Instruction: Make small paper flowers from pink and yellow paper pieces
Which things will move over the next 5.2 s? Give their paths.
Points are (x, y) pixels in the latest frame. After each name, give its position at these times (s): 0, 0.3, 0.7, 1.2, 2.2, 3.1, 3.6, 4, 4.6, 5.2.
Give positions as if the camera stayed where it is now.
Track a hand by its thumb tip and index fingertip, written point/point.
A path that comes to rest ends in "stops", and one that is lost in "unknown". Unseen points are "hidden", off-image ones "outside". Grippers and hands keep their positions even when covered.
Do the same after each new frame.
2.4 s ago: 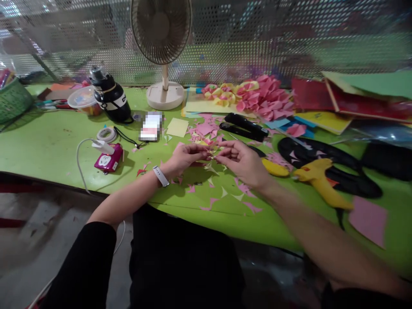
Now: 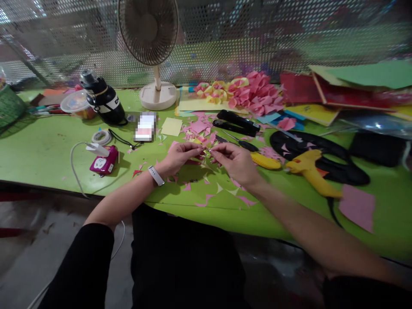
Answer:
right hand: (210, 153)/(210, 153) (208, 154)/(209, 155) (209, 156)/(210, 155) (209, 155)/(210, 156) (206, 159)/(207, 158) (205, 160)/(203, 157) stops

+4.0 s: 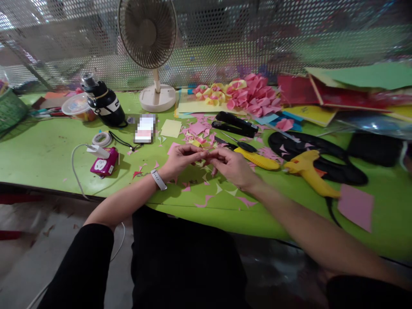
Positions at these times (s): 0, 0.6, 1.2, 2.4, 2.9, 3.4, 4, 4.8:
small pink paper strip: (207, 154) (206, 154) (207, 155) (207, 154) (202, 146) (203, 151) (204, 155) (204, 157)
left hand: (207, 155)/(204, 155) (207, 156)/(204, 155) (207, 157)/(204, 155) (207, 157)/(203, 155) (200, 146)/(195, 149) (204, 149)/(200, 154) (205, 152)/(200, 157) (204, 150)/(201, 157)
right hand: (205, 161)/(202, 159) (205, 160)/(201, 162) (204, 161)/(200, 159) (205, 159)/(204, 161) (206, 160)/(206, 163) (209, 160)/(202, 158) (204, 166)/(203, 166) (202, 167)/(204, 168)

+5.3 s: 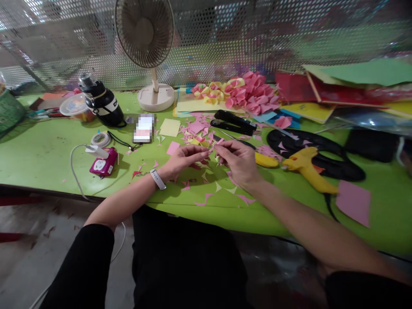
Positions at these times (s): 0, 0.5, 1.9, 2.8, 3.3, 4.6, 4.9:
right hand: (214, 148)/(215, 149) (216, 147)/(214, 147) (209, 156)/(210, 157) (208, 157)/(207, 161) (208, 160)/(206, 161) (207, 159)/(202, 159) (206, 160)/(201, 159)

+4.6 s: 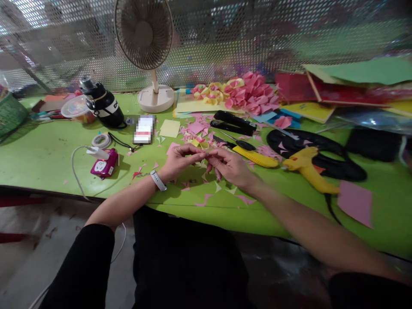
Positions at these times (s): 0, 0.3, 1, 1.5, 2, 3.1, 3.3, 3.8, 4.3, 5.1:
small pink paper strip: (206, 154) (206, 154) (207, 155) (208, 155) (190, 134) (200, 141) (200, 145) (200, 150) (203, 160) hidden
left hand: (206, 157)/(204, 156) (206, 158)/(204, 156) (206, 158)/(204, 156) (206, 157)/(202, 156) (190, 138)/(189, 138) (198, 148)/(198, 146) (198, 150)/(199, 148) (198, 154)/(200, 152) (190, 142)/(188, 148) (192, 150)/(194, 139)
right hand: (206, 160)/(202, 160) (205, 161)/(200, 160) (205, 161)/(200, 163) (206, 159)/(202, 164) (213, 151)/(211, 155) (211, 142)/(209, 143) (202, 151)/(199, 147) (203, 154)/(200, 155) (207, 161)/(206, 164) (210, 143)/(209, 147)

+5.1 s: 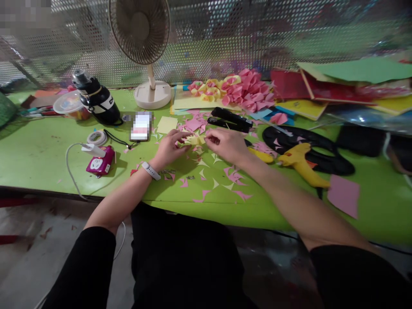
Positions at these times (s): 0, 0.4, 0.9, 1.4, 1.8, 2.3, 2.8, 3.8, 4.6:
yellow hot glue gun: (298, 159) (298, 159) (298, 159) (299, 158) (295, 156) (317, 140) (214, 148) stops
yellow paper petal piece: (195, 141) (197, 139) (196, 138) (194, 141) (192, 142) (191, 142) (184, 137) stops
left hand: (190, 147)/(192, 136) (198, 151)/(195, 139) (195, 146)/(189, 143) (194, 143)/(187, 142) (193, 144)/(186, 143) (194, 143)/(187, 143) (193, 142)/(185, 141) (196, 145)/(187, 143) (196, 145)/(188, 144)
right hand: (207, 140)/(207, 144) (208, 137)/(207, 142) (204, 137)/(204, 141) (289, 166)/(304, 160) (283, 168)/(303, 166) (293, 149)/(301, 146) (207, 160)/(216, 155) (207, 163)/(218, 160) (206, 162)/(217, 159)

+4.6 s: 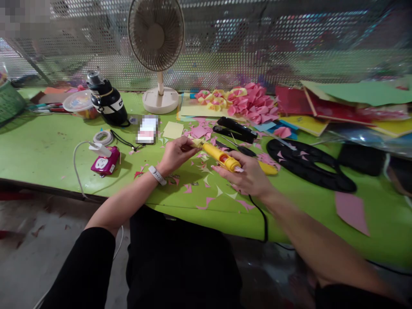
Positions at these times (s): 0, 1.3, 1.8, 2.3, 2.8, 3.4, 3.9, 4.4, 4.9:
yellow hot glue gun: (221, 157) (280, 146) (289, 159) stops
small pink paper strip: hidden hidden hidden (206, 160) (205, 156) (207, 153) (211, 151) (209, 150) (208, 155)
yellow paper petal piece: (197, 142) (200, 142) (198, 139) (198, 139) (203, 147) (206, 149) (206, 141) (207, 141) (209, 147)
left hand: (203, 151)/(194, 149) (200, 149)/(194, 148) (196, 146)/(193, 144) (197, 145)/(195, 145) (201, 153)/(198, 153) (204, 157)/(199, 154) (200, 149)/(196, 147) (202, 150)/(199, 148) (208, 155)/(200, 154)
right hand: (213, 169)/(224, 167) (264, 158)/(278, 151) (288, 170)/(298, 161) (208, 165)/(207, 166) (211, 159)/(205, 162) (211, 156)/(205, 153) (214, 154)/(214, 151) (213, 155)/(207, 154) (212, 159)/(209, 159)

